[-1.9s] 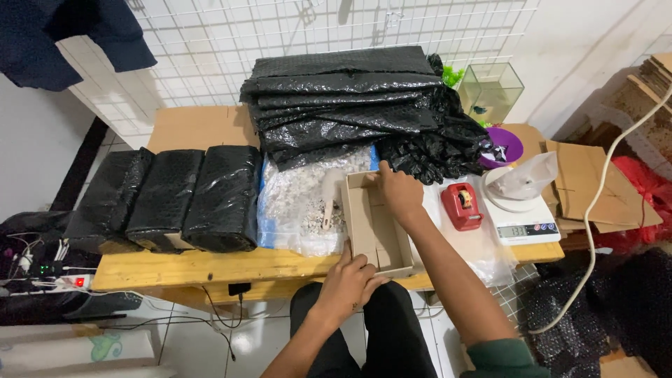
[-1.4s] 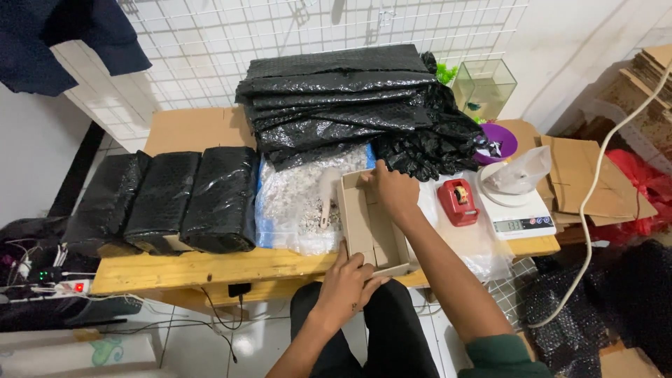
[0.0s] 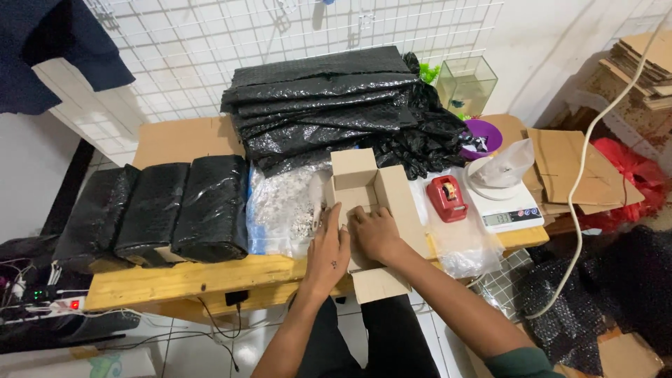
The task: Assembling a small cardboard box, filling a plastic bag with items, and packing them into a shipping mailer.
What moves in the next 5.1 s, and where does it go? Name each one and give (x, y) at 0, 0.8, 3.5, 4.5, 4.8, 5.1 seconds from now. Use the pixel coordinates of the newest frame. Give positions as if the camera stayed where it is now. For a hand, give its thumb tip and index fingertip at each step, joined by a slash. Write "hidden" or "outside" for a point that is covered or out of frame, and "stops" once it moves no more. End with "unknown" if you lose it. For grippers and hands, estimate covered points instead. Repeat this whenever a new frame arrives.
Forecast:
small cardboard box: (368, 223) (366, 225) (361, 215) (365, 208) stops
thin black plastic bag: hidden hidden hidden (447, 134) (448, 118) (477, 97)
left hand: (342, 226)/(340, 203) (349, 226)/(331, 204) (340, 232)/(323, 211) (335, 220)/(326, 201) (334, 224)/(328, 207) (337, 223)/(332, 207)
right hand: (366, 239)/(356, 222) (383, 207)/(396, 189) (563, 344)/(558, 349) (422, 135)/(428, 133) (436, 124)/(447, 142) (463, 94)/(460, 96)

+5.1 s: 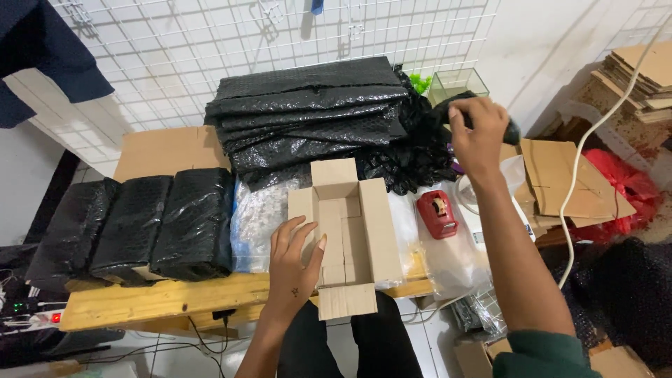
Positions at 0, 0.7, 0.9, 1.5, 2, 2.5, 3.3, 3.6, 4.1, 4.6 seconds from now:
small cardboard box: (342, 237) (304, 269) stops
thin black plastic bag: (467, 113) (385, 215) (364, 226) (350, 246) (355, 258) (339, 271) (352, 267) (339, 253) (337, 220) (339, 228)
left hand: (322, 243)/(318, 226) (338, 256)/(334, 239) (318, 262)/(311, 239) (276, 258)/(284, 240) (297, 268)/(294, 267) (271, 260)/(278, 276) (304, 271)/(305, 237) (299, 239)/(297, 220) (295, 194)/(295, 184) (280, 200)/(283, 204)
right hand: (453, 109)/(449, 112) (409, 174)/(401, 164) (411, 175)/(405, 164) (417, 176)/(414, 168) (422, 178)/(420, 169) (411, 180)/(409, 170) (414, 178)/(411, 168) (369, 211)/(380, 185) (322, 273)/(308, 273) (325, 282)/(308, 279)

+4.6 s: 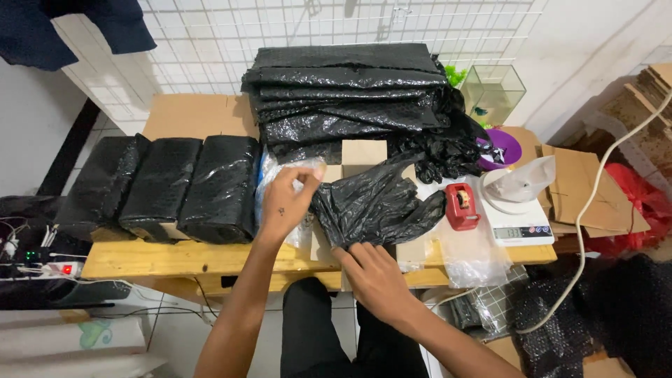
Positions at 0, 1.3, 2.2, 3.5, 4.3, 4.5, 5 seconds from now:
thin black plastic bag: (374, 206) (371, 218) (383, 199) (392, 190) (391, 195) (394, 197) (398, 208)
left hand: (321, 171)/(319, 177) (319, 194)/(310, 191) (335, 166)/(329, 177) (305, 213)/(318, 206) (314, 214)/(331, 198) (322, 217)/(333, 199) (353, 254)/(355, 220)
right hand: (354, 257)/(338, 251) (432, 171)/(427, 165) (478, 152)/(489, 139) (430, 212)/(435, 196) (452, 247)/(448, 225) (462, 204)/(466, 182) (345, 163)/(345, 156)

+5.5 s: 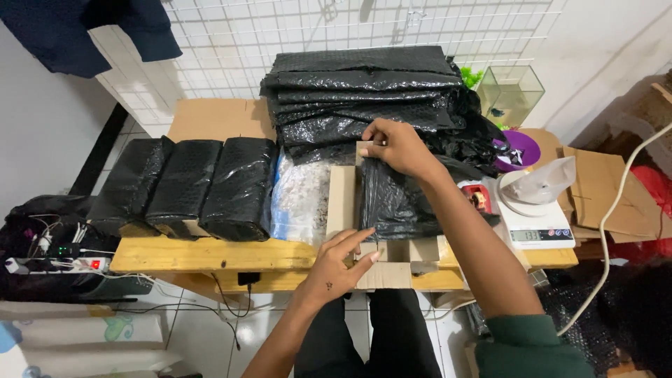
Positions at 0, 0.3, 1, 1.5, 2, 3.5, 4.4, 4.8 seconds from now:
thin black plastic bag: (404, 202) (409, 203) (425, 203) (424, 209) (429, 210) (437, 208) (419, 200) (419, 200)
left hand: (376, 253)/(375, 228) (373, 246)/(372, 230) (388, 235)/(398, 186) (383, 239)/(400, 191) (383, 214)/(392, 181) (435, 222)/(411, 179) (563, 170)/(540, 160) (530, 161)/(525, 165)
right hand: (362, 152)/(364, 139) (379, 159)/(387, 132) (392, 253)/(397, 194) (398, 239)/(408, 186) (441, 197)/(456, 165) (473, 212)/(473, 189) (565, 172)/(583, 159) (561, 190)/(560, 183)

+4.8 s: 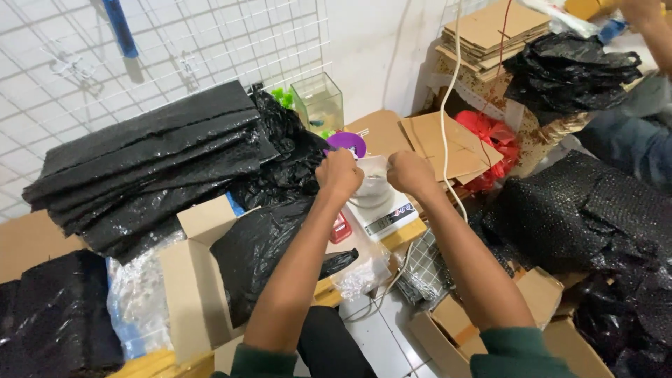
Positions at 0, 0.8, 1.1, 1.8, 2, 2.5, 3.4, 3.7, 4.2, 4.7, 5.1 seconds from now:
left hand: (350, 164)/(350, 169) (349, 168)/(346, 154) (348, 170)/(348, 164) (362, 161)/(359, 157) (357, 164)/(364, 155) (359, 162)/(358, 147) (353, 144)/(345, 117) (349, 144)/(349, 118) (341, 133)/(345, 126) (335, 124)/(346, 132) (344, 132)/(349, 133)
right hand: (391, 175)/(390, 167) (388, 170)/(386, 157) (387, 170)/(388, 166) (375, 170)/(385, 167) (383, 168)/(384, 168) (386, 155)/(388, 145) (394, 126)/(392, 123) (396, 124)/(393, 119) (402, 128)/(399, 123) stops

